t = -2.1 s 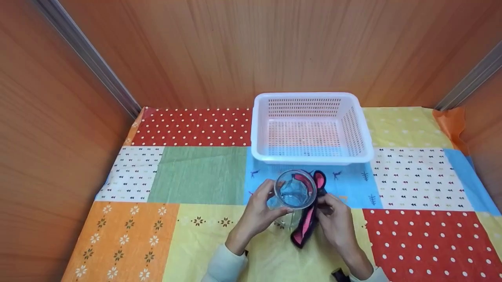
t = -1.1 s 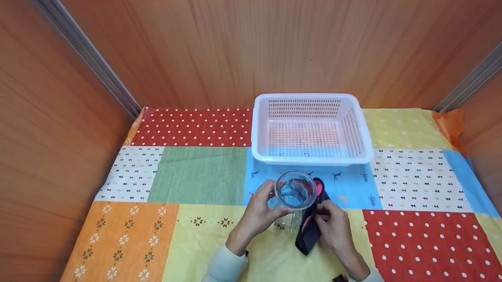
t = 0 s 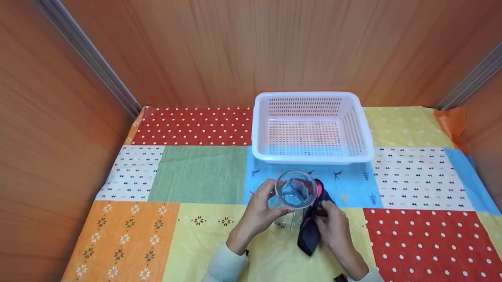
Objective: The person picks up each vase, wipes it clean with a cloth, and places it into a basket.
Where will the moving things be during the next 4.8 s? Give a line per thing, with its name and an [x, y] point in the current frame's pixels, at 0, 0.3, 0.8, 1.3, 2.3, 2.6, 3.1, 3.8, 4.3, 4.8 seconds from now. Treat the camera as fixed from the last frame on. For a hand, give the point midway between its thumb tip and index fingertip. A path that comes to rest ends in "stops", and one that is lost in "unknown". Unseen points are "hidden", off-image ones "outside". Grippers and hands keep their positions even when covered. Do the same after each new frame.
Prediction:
right hand: [313, 213] [312, 208] [312, 209] [312, 212] [312, 214] [312, 213] [311, 202] [313, 215] [311, 209] [304, 218]

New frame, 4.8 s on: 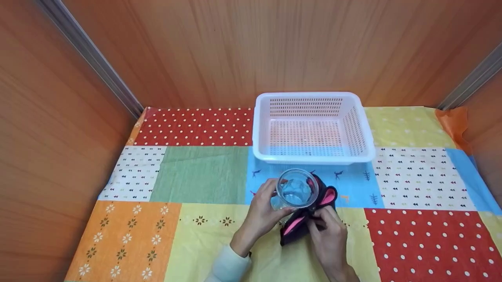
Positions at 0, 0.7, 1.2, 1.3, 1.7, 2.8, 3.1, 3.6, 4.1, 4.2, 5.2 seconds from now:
right hand: [305, 218] [302, 218] [307, 211] [307, 210] [307, 208] [307, 211] [308, 212] [307, 204] [308, 210] stops

